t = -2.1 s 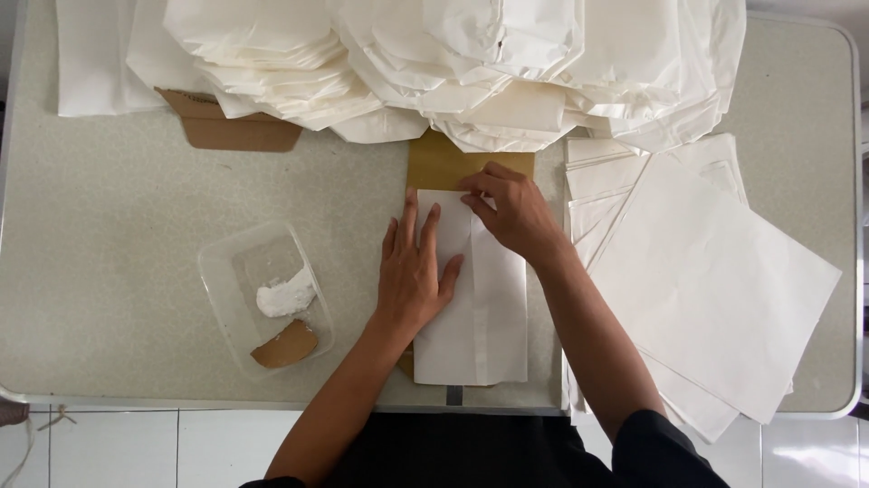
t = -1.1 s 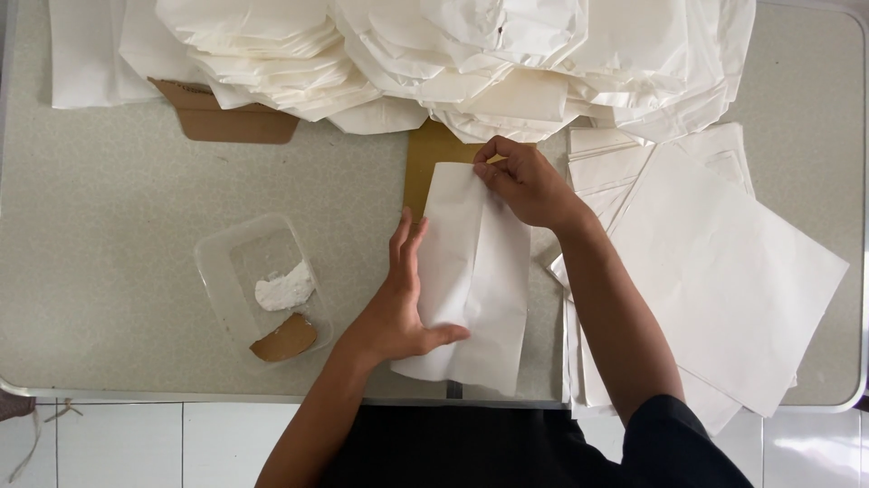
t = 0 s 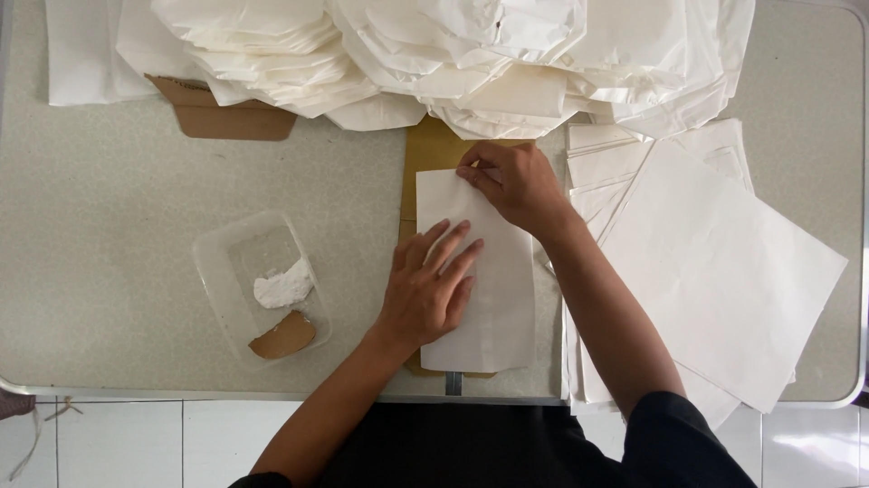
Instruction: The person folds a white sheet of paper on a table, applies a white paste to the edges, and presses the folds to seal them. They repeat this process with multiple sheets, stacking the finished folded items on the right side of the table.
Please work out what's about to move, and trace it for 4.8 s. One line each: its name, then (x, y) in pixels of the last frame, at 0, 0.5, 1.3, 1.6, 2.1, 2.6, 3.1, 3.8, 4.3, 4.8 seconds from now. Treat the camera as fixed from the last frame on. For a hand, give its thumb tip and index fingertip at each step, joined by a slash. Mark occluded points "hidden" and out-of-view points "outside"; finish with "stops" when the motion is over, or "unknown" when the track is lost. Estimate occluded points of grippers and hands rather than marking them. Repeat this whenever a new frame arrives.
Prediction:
left hand: (473, 275)/(484, 244) (472, 275)/(478, 265) (467, 262)/(456, 244) (469, 258)/(452, 240) (466, 257)/(444, 239) (470, 261)/(439, 226) (470, 260)/(438, 235) (467, 260)/(445, 247) (480, 278)/(491, 267) (495, 278)/(495, 261)
right hand: (464, 170)/(463, 166) (460, 226)/(454, 203) (478, 240)/(482, 248) (479, 238)/(476, 248) (478, 239)/(475, 255) (473, 249)/(509, 176) (487, 254)/(499, 243) (482, 235)/(480, 228) (503, 219)/(509, 231) (481, 230)/(484, 230)

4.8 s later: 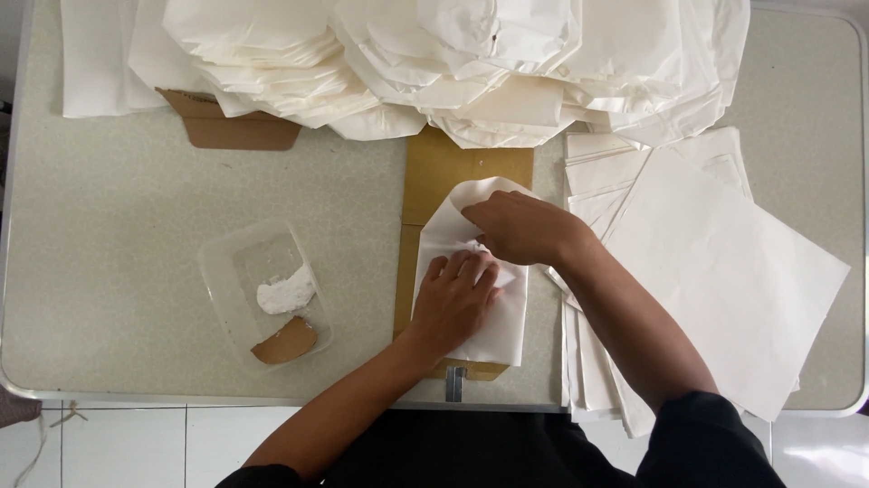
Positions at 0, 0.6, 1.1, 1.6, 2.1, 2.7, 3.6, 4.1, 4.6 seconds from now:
white folded paper bag: (472, 274) (471, 278) (485, 289) (485, 261) (473, 273) (473, 273) (475, 275) stops
left hand: (494, 285)/(494, 268) (493, 288)/(465, 245) (447, 266)/(439, 219) (443, 226)/(452, 199) (454, 284)/(456, 226) (480, 277)/(471, 248) (480, 275)/(472, 277) (449, 254)/(454, 219) (458, 261)/(458, 216)
right hand: (480, 238)/(482, 238) (485, 253)/(450, 244) (459, 288)/(458, 268) (525, 223)/(532, 192) (490, 250)/(486, 212) (495, 231)/(483, 202) (502, 228)/(490, 197) (482, 242)/(482, 203) (487, 238)/(476, 211)

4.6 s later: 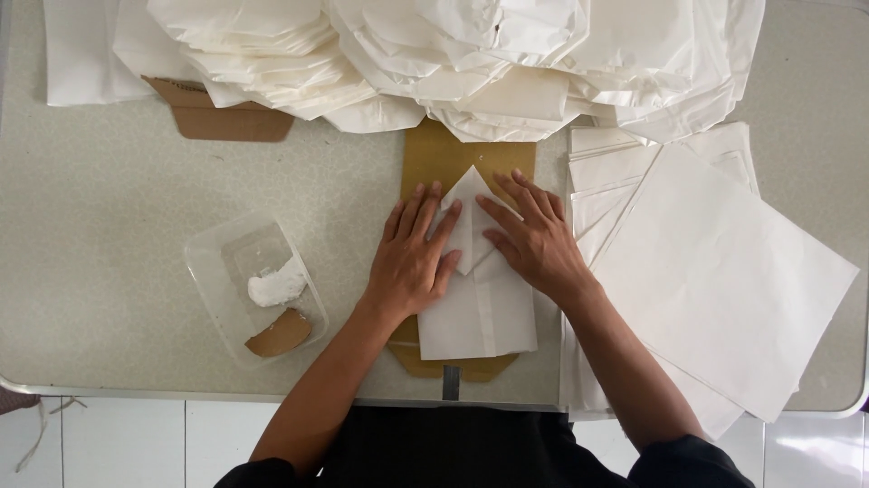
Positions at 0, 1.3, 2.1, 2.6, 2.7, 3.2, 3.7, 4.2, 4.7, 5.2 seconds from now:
white folded paper bag: (477, 270) (478, 267) (477, 267) (476, 262) (474, 262) (481, 255) (484, 255) (482, 255) (482, 253) (479, 260)
left hand: (457, 252)/(457, 206) (454, 254)/(454, 213) (452, 239)/(459, 212) (434, 260)/(453, 216) (441, 254)/(449, 211) (439, 227)/(425, 226) (459, 257)/(447, 219) (459, 257)/(447, 215) (458, 257)/(455, 220) (459, 253)/(462, 234)
right hand: (487, 228)/(476, 201) (475, 267)/(479, 257) (488, 234)/(486, 210) (489, 230)/(480, 198) (489, 239)/(477, 195) (491, 196)/(512, 203) (469, 221)/(488, 201) (437, 210)/(477, 214) (450, 205)/(478, 184) (495, 252)/(488, 254)

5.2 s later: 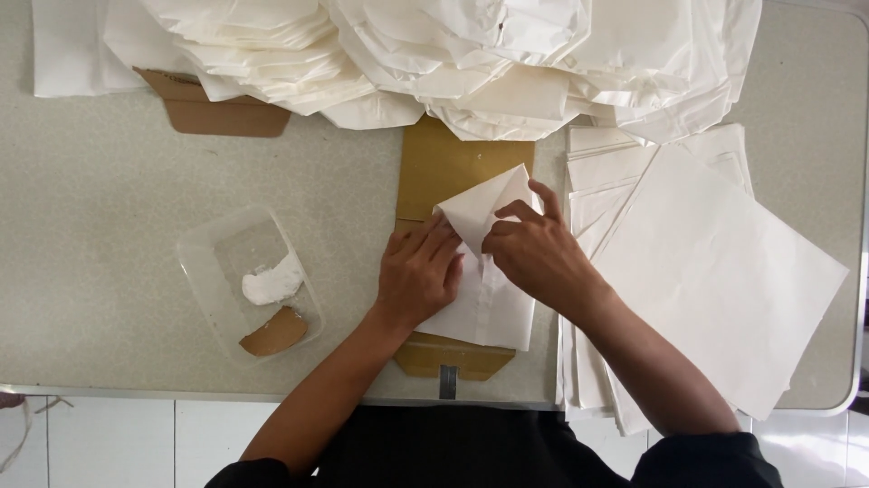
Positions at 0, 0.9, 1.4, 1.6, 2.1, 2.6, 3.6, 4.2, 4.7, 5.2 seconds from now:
left hand: (460, 254)/(464, 235) (474, 251)/(478, 209) (467, 253)/(477, 205) (496, 297)/(499, 226) (480, 242)/(480, 209) (487, 245)/(477, 248) (496, 184)/(486, 181) (471, 266)/(466, 242) (460, 272)/(471, 226) (454, 266)/(472, 237)
right hand: (497, 253)/(490, 255) (502, 239)/(496, 199) (521, 230)/(514, 192) (519, 239)/(517, 194) (505, 236)/(510, 191) (502, 230)/(511, 187) (497, 233)/(516, 201) (489, 200)/(486, 146) (478, 190)/(470, 175) (477, 218)/(469, 222)

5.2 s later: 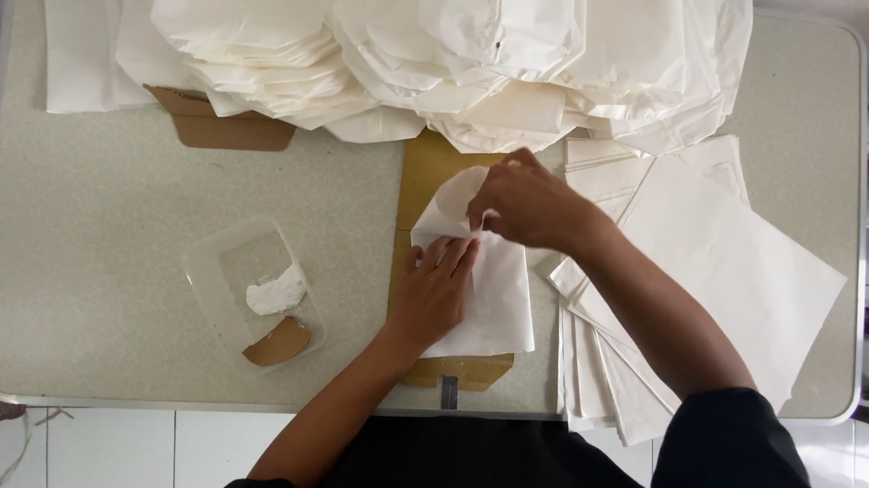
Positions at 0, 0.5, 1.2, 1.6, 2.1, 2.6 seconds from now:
white folded paper bag: (472, 266) (481, 278) (473, 273) (455, 266) (450, 252) (446, 244)
left hand: (459, 274)/(475, 246) (452, 270)/(440, 263) (465, 260)/(466, 207) (481, 247)/(445, 199) (456, 235)/(474, 217) (447, 252)/(458, 227)
right hand: (480, 226)/(473, 231) (484, 256)/(472, 253) (504, 229)/(498, 199) (512, 229)/(501, 192) (519, 252)/(529, 221) (536, 264)/(533, 245)

